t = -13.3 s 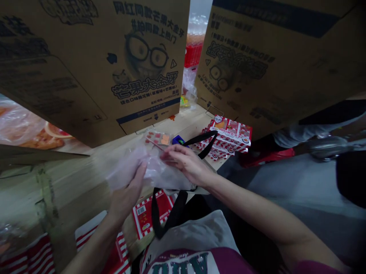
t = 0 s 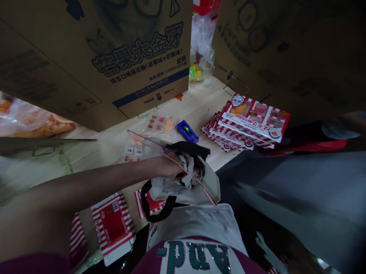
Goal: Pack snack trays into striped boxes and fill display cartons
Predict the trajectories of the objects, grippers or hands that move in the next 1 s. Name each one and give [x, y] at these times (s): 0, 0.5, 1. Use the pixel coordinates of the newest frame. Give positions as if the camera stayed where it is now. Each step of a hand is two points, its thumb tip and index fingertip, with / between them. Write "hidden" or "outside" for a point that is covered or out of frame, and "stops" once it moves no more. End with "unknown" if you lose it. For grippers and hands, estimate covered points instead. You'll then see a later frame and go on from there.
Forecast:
white disposable glove: hidden [274, 238] [218, 212]
crumpled white disposable glove: hidden [165, 181] [177, 187]

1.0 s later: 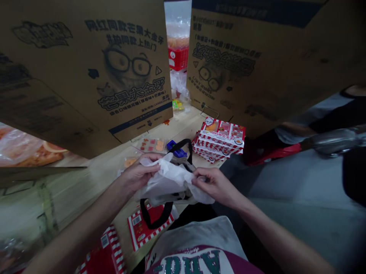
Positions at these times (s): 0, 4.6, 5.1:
grey tote bag with black handles: [177, 186] [181, 177] [180, 180]
white disposable glove: [200, 193] [230, 183] [230, 183]
crumpled white disposable glove: [169, 179] [168, 187] [168, 191]
left hand: [162, 166]/[163, 160] [169, 180]/[170, 180] unknown
right hand: [192, 180]/[191, 185] [234, 174]/[243, 184] [234, 174]/[243, 185]

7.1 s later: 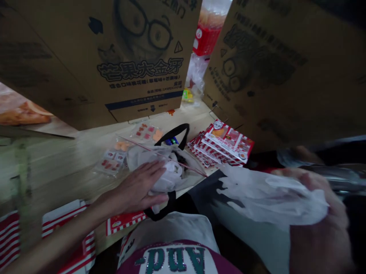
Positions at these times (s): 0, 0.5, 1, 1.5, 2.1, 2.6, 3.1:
white disposable glove: [274, 196] [215, 203] [90, 257] [54, 260] hidden [154, 207] [167, 186]
crumpled white disposable glove: [168, 174] [170, 183] [173, 195] [173, 195] [173, 195] [173, 195] hidden
left hand: [164, 195]/[167, 172] [178, 271]/[185, 175] outside outside [115, 235]/[114, 234] [161, 225]/[159, 220] unknown

